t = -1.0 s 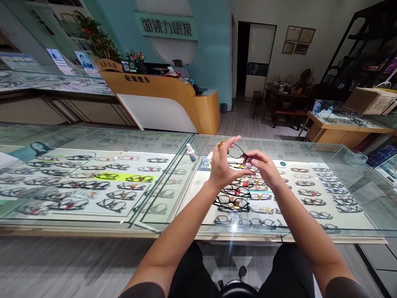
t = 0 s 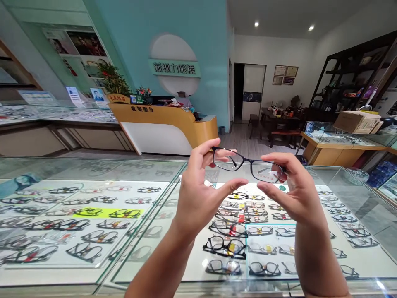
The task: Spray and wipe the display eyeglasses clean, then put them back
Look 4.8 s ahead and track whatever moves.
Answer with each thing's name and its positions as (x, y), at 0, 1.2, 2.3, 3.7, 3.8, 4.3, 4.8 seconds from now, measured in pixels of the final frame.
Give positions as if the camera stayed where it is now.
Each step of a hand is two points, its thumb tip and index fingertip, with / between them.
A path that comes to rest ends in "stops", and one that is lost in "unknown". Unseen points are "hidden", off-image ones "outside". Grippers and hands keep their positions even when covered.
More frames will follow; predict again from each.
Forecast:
dark blue eyeglasses with yellow tag: (248, 163) (250, 163) (252, 161) (259, 165) (262, 168) (263, 171) (253, 164)
left hand: (247, 178)/(221, 140) (240, 175)/(222, 154) (236, 168)/(217, 143) (242, 175)/(221, 154) (243, 176)/(224, 155) (244, 179)/(227, 156) (245, 177)/(215, 159)
right hand: (256, 183)/(259, 161) (269, 177)/(274, 158) (274, 180)/(278, 160) (274, 186)/(278, 160) (272, 188)/(274, 161) (267, 188)/(271, 164) (265, 173)/(267, 157)

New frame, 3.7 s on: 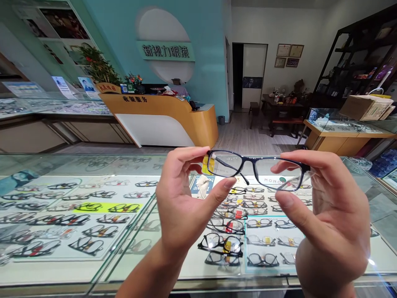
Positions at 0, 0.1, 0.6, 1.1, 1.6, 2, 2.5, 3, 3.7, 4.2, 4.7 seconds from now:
dark blue eyeglasses with yellow tag: (253, 165) (257, 169) (259, 172) (246, 164) (251, 160) (246, 158) (235, 155) (239, 154) (237, 151) (241, 146) (237, 143)
left hand: (233, 177)/(208, 151) (235, 178)/(212, 152) (236, 181)/(215, 154) (237, 180)/(198, 159) (235, 168)/(215, 147) (234, 165)/(208, 147) (232, 165)/(193, 147) (232, 162)/(205, 146) (233, 159)/(202, 145) (237, 152)/(215, 137) (236, 149)/(212, 134)
right hand: (271, 192)/(277, 159) (268, 194)/(272, 161) (263, 195)/(269, 165) (261, 175)/(264, 154) (252, 181)/(266, 154) (253, 177)/(265, 151) (254, 168)/(261, 149) (257, 168)/(264, 151) (255, 165)/(261, 148) (255, 157)/(258, 142) (253, 151)/(253, 138)

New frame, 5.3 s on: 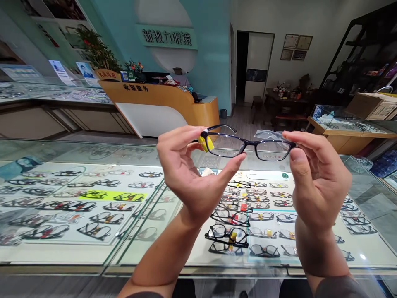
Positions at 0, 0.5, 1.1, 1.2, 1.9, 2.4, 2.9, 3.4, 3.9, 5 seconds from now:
dark blue eyeglasses with yellow tag: (249, 146) (248, 146) (252, 150) (253, 150) (253, 148) (256, 151) (253, 151) (256, 154) (257, 155) (251, 153)
left hand: (249, 159)/(199, 132) (251, 165)/(196, 137) (255, 167)/(204, 135) (256, 167)/(204, 134) (255, 169)/(209, 130) (260, 173)/(212, 135) (258, 172)/(204, 139) (264, 172)/(229, 135) (266, 177)/(231, 135) (264, 181)/(227, 131)
right hand: (290, 152)/(284, 137) (294, 145)/(284, 138) (299, 146)/(290, 145) (301, 146)/(293, 146) (303, 151)/(290, 148) (303, 149)/(291, 150) (299, 150)/(289, 152) (264, 161)/(259, 157) (262, 161)/(258, 161) (256, 160)/(250, 167)

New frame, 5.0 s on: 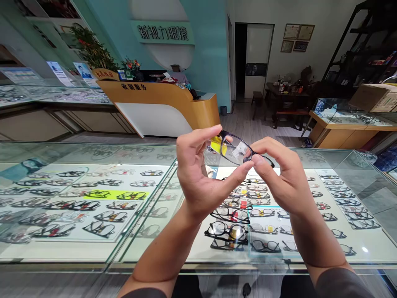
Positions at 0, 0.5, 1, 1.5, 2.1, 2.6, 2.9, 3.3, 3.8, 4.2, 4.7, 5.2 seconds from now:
dark blue eyeglasses with yellow tag: (246, 150) (250, 147) (249, 145) (247, 144) (248, 141) (246, 140) (246, 141) (238, 150) (241, 160) (240, 162) (240, 171) (238, 182)
left hand: (260, 179)/(220, 127) (256, 166)/(218, 122) (251, 157)/(248, 156) (255, 160)/(251, 167) (256, 159)/(251, 161) (256, 159)/(250, 157) (252, 158)/(246, 158) (258, 168)/(240, 130) (234, 146)/(241, 139) (233, 148)/(232, 152) (249, 161)/(242, 166) (263, 173)/(242, 173)
right hand: (251, 157)/(245, 165) (257, 154)/(251, 158) (255, 157)/(248, 156) (253, 157)/(250, 158) (253, 157)/(248, 158) (251, 158)/(250, 157) (251, 159)/(248, 156) (245, 167)/(248, 145) (248, 171)/(237, 152) (248, 171)/(240, 158) (243, 170)/(238, 165) (232, 180)/(238, 173)

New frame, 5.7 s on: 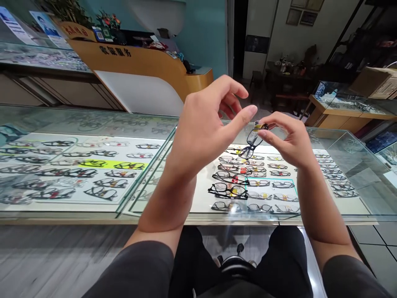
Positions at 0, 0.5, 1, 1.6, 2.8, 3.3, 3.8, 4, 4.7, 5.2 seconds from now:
dark blue eyeglasses with yellow tag: (253, 140) (253, 142) (245, 142) (237, 143) stops
white display case drawer: (236, 222) (236, 222) (236, 222) (236, 222) (223, 219) (217, 233) (219, 254) stops
left hand: (259, 108)/(249, 103) (248, 154)/(243, 148) (241, 146)/(236, 142) (230, 141)/(229, 140) (205, 211)/(204, 217) (203, 243)/(200, 246) (170, 227)/(148, 234) (171, 149)/(161, 156) (152, 156)/(149, 154) (161, 159)/(154, 152)
right hand: (255, 132)/(255, 129) (261, 129)/(261, 134) (259, 129)/(261, 139) (266, 133)/(273, 144) (268, 140)/(270, 143) (267, 141)/(270, 145) (268, 140)/(271, 145) (270, 140)/(275, 145) (269, 141)/(273, 146) (272, 141)/(279, 148)

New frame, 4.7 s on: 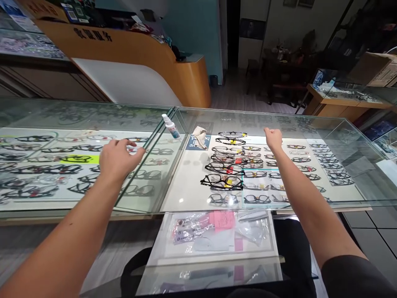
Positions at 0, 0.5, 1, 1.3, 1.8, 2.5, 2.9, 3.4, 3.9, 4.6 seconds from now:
black eyeglasses with yellow tag: (222, 182) (222, 182) (222, 182) (222, 182) (221, 181) (157, 233) (181, 221) (188, 194) (190, 188) (165, 190)
left hand: (140, 148)/(136, 146) (150, 151)/(142, 144) (152, 151)/(145, 145) (155, 155)/(147, 146) (160, 154)/(153, 145) (152, 139)/(143, 135) stops
right hand: (265, 130)/(270, 135) (269, 130)/(275, 137) (270, 132)/(276, 140) (270, 135)/(275, 142) (233, 181)/(235, 182) (183, 228)/(191, 233) (194, 219)/(196, 221) (193, 197)/(194, 197) (191, 194)/(195, 193) (165, 253)/(167, 250)

